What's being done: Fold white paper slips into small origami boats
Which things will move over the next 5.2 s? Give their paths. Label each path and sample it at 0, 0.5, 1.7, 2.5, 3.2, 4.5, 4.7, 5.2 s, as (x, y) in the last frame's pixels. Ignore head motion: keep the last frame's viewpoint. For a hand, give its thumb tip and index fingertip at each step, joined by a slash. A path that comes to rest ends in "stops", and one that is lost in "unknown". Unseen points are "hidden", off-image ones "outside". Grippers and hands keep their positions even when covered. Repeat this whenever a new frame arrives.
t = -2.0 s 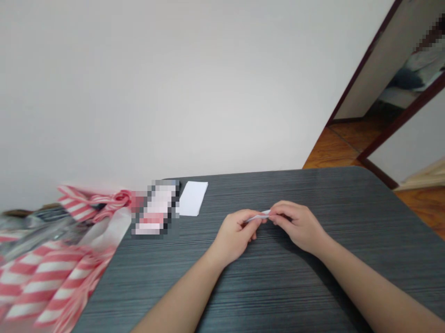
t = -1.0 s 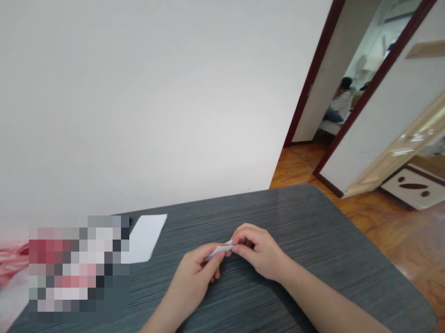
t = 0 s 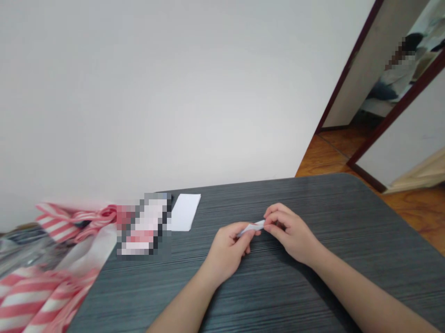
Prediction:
left hand: (255, 231)/(261, 233) (256, 232)/(262, 234) (255, 232)/(262, 233) (255, 233)/(258, 228) (259, 234)/(259, 245) (256, 236)/(264, 230) (256, 236)/(264, 232) (257, 238)/(266, 235)

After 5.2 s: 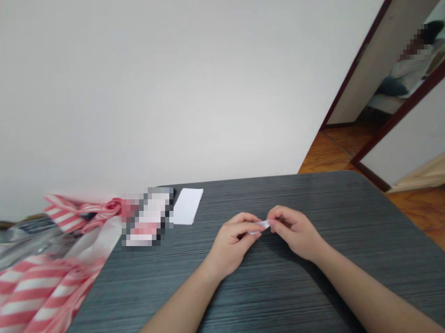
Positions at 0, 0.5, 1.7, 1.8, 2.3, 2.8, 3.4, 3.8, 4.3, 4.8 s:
folded white paper slip: (259, 227) (255, 226) (252, 227) (252, 227) (250, 232) (251, 234) (252, 234) (252, 234) (255, 229) (258, 223)
left hand: (259, 233)/(268, 231) (257, 227)/(256, 223) (257, 227)/(259, 235) (258, 227)/(258, 236) (259, 227)/(258, 238) (259, 231)/(259, 244) (259, 232)/(260, 249) (259, 233)/(260, 247) (257, 227)/(259, 239) (256, 224)/(258, 227)
right hand: (270, 222)/(270, 228) (269, 225)/(268, 230) (267, 228)/(261, 231) (267, 229)/(260, 231) (267, 234)/(255, 238) (268, 225)/(267, 238) (265, 234)/(267, 243) (264, 235)/(266, 245) (268, 230)/(272, 240) (270, 225)/(276, 236)

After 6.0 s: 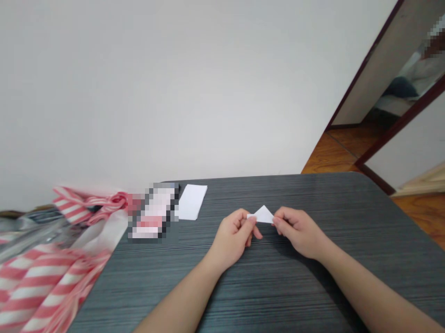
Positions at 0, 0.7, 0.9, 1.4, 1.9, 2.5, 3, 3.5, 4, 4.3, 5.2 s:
folded white paper slip: (263, 216) (261, 214) (261, 216) (264, 219) (263, 221) (266, 222) (269, 222) (270, 224) (271, 223) (266, 219) (264, 221)
left hand: (257, 217)/(255, 227) (264, 228)/(266, 228) (264, 228)/(261, 239) (262, 225)/(269, 237) (262, 223)/(266, 221) (260, 225)/(269, 220) (260, 227)/(272, 223) (261, 227)/(272, 222) (263, 230)/(273, 230) (261, 224)/(269, 222) (261, 223)/(268, 225)
right hand: (274, 220)/(280, 232) (265, 230)/(267, 235) (263, 234)/(263, 236) (273, 218)/(274, 224) (272, 222)/(274, 231) (275, 219)/(273, 226) (276, 215)/(280, 228) (276, 220)/(280, 230) (277, 218)/(282, 228) (278, 215)/(276, 214) (274, 219)/(273, 222)

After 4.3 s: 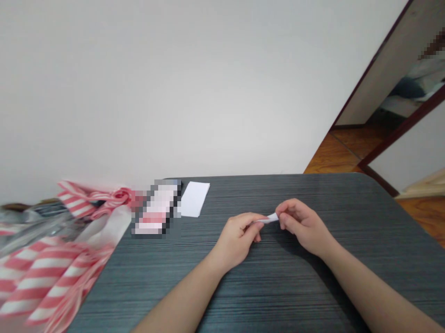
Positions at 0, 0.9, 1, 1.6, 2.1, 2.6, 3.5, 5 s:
right hand: (281, 215)/(278, 214) (277, 219)/(275, 222) (277, 219)/(272, 222) (276, 220)/(272, 223) (276, 219)/(271, 221) (274, 224)/(274, 223) (276, 218)/(273, 223) (275, 220)/(272, 217)

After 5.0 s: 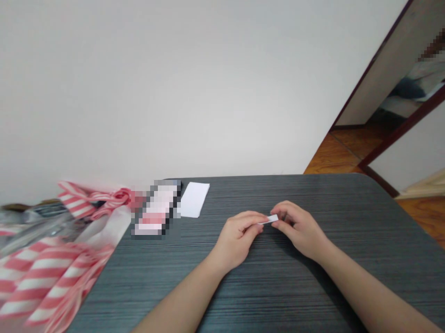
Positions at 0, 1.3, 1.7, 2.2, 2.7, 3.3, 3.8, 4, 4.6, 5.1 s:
folded white paper slip: (269, 219) (265, 221) (264, 224) (261, 227) (260, 227) (259, 230) (260, 229) (260, 230) (264, 222) (264, 225)
left hand: (262, 226)/(273, 223) (265, 226)/(271, 229) (268, 227)/(271, 227) (266, 229)/(268, 235) (267, 228)/(268, 238) (268, 226)/(268, 238) (268, 229)/(267, 237) (268, 231)/(267, 240) (265, 221)/(263, 228) (265, 223)/(265, 231)
right hand: (275, 221)/(272, 217) (274, 221)/(272, 227) (273, 223)/(274, 232) (272, 227)/(271, 232) (273, 228)/(268, 230) (275, 231)/(267, 238) (273, 224)/(277, 238) (272, 228)/(277, 240) (276, 223)/(282, 234) (276, 230)/(283, 242)

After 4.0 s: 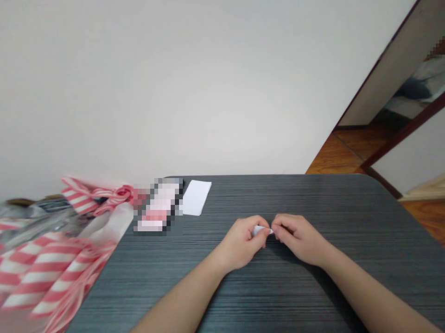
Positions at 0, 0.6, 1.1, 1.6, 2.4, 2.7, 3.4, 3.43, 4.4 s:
folded white paper slip: (261, 229) (265, 222) (265, 224) (267, 223) (270, 218) stops
left hand: (269, 231)/(269, 239) (266, 221)/(265, 228) (266, 223)/(266, 230) (266, 221)/(266, 227) (262, 216)/(264, 231) (262, 217)/(262, 229) (262, 216)/(259, 231) stops
right hand: (273, 228)/(279, 240) (278, 223)/(283, 234) (277, 230)/(284, 242) (278, 229)/(286, 240) (281, 226)/(284, 238) stops

